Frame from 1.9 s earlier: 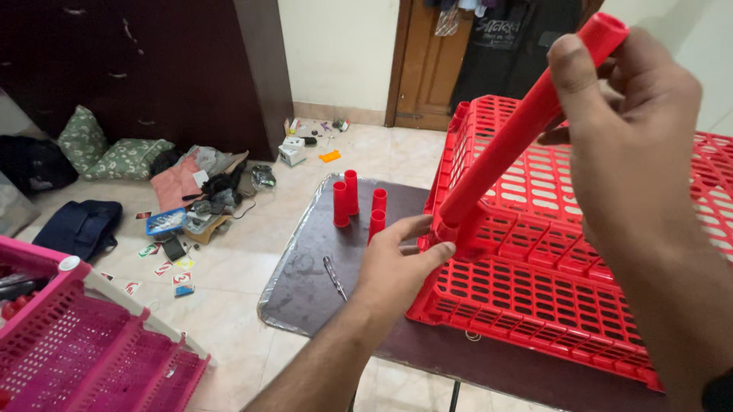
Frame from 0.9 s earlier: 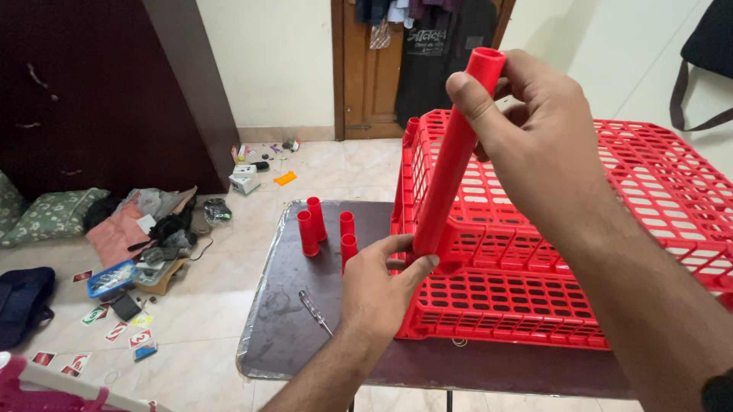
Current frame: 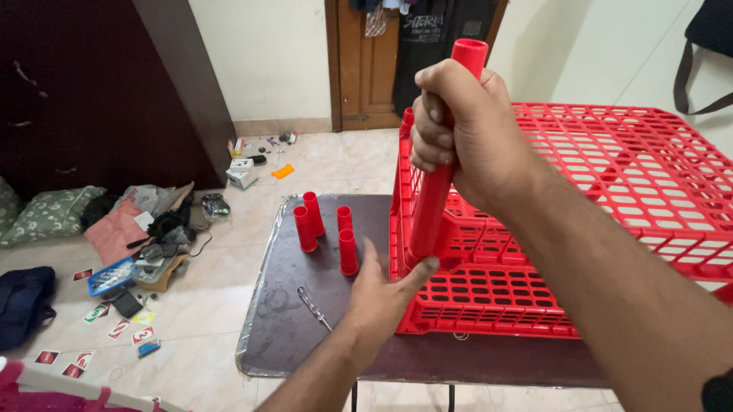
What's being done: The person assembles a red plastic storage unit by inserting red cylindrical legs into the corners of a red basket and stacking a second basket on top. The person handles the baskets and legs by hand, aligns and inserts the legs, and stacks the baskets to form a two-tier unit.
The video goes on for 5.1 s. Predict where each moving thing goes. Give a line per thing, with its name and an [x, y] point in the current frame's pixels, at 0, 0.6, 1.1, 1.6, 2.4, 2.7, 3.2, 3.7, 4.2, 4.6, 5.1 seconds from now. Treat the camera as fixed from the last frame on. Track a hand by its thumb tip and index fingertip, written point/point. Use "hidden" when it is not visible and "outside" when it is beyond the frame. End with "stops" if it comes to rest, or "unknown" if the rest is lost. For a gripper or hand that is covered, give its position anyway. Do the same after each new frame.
long red plastic tube leg: [443, 151] [454, 168] [447, 162] [447, 164] [463, 166] [427, 161] stops
long red plastic tube leg: hidden hidden hidden hidden hidden hidden outside outside outside hidden [163, 275]
left hand: [435, 261]/[383, 241] [441, 271]/[431, 264] [431, 266]/[430, 253] [423, 257]/[429, 258] [429, 260]/[431, 268] [423, 261]/[404, 245] [68, 338]/[62, 320] outside outside outside [167, 225]/[159, 222]
right hand: [425, 77]/[452, 115] [437, 79]/[447, 116] [429, 80]/[459, 124] [430, 90]/[447, 125] [444, 95]/[448, 128] [430, 88]/[462, 82] outside outside outside outside [168, 305]/[166, 257]

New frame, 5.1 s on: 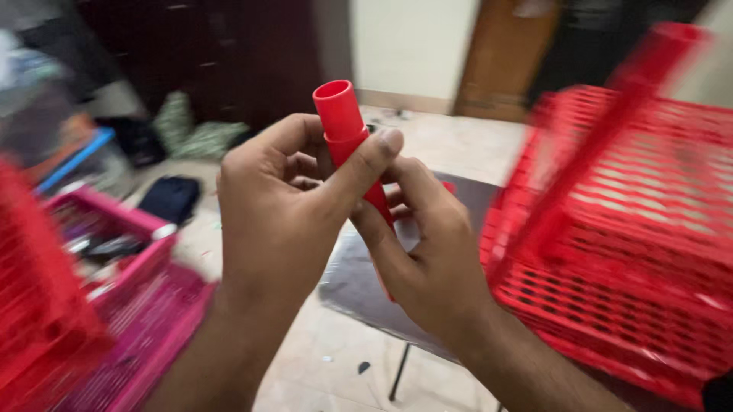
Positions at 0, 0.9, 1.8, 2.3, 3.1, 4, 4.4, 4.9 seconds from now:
long red plastic tube leg: [362, 177] hidden outside outside outside hidden hidden hidden
left hand: [390, 132]/[370, 134] outside outside outside outside outside [616, 351]/[613, 344] [252, 346]/[262, 334]

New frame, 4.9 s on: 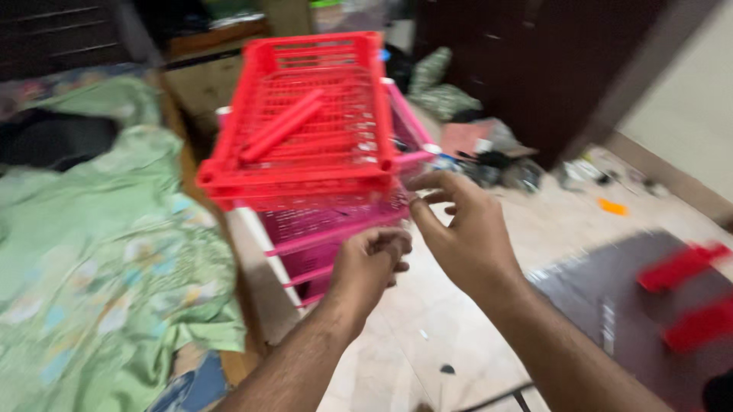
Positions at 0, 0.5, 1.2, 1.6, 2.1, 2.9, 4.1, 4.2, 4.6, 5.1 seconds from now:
long red plastic tube leg: [286, 129] [286, 129] [318, 122] [460, 59] outside hidden hidden hidden hidden hidden
left hand: [403, 240]/[411, 239] [309, 153]/[280, 134] [310, 141]/[292, 134] [464, 58]/[452, 44] outside unknown
right hand: [415, 199]/[412, 184] [333, 136]/[331, 121] [354, 120]/[343, 79] [465, 94]/[480, 60] outside unknown

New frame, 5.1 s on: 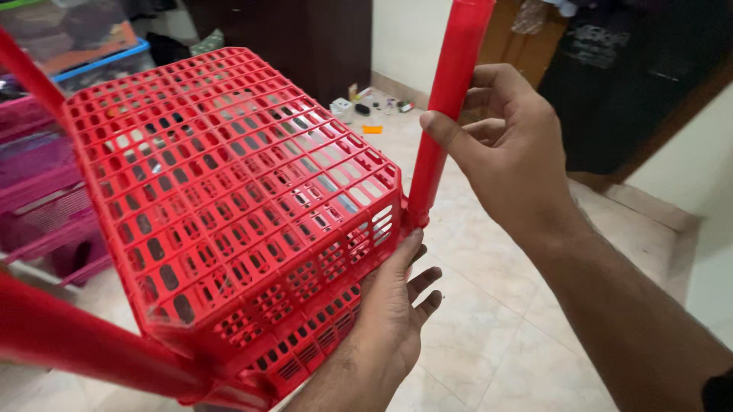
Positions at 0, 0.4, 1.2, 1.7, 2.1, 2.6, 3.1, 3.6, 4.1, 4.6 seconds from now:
long red plastic tube leg: [447, 112] [458, 106] [459, 105] [461, 106] [451, 107] [446, 123] [448, 125] hidden hidden hidden
left hand: [416, 230]/[415, 237] [402, 233]/[410, 233] [410, 232]/[417, 223] [409, 232]/[418, 223] [406, 228]/[414, 221] [405, 236]/[412, 232] [391, 320]/[404, 317] outside outside outside
right hand: [429, 116]/[451, 85] [444, 115]/[464, 85] outside/[461, 45] [452, 4]/[454, 49] [433, 26]/[449, 73] [435, 40]/[433, 78] [396, 278]/[394, 296] outside [6, 350]/[19, 350] outside

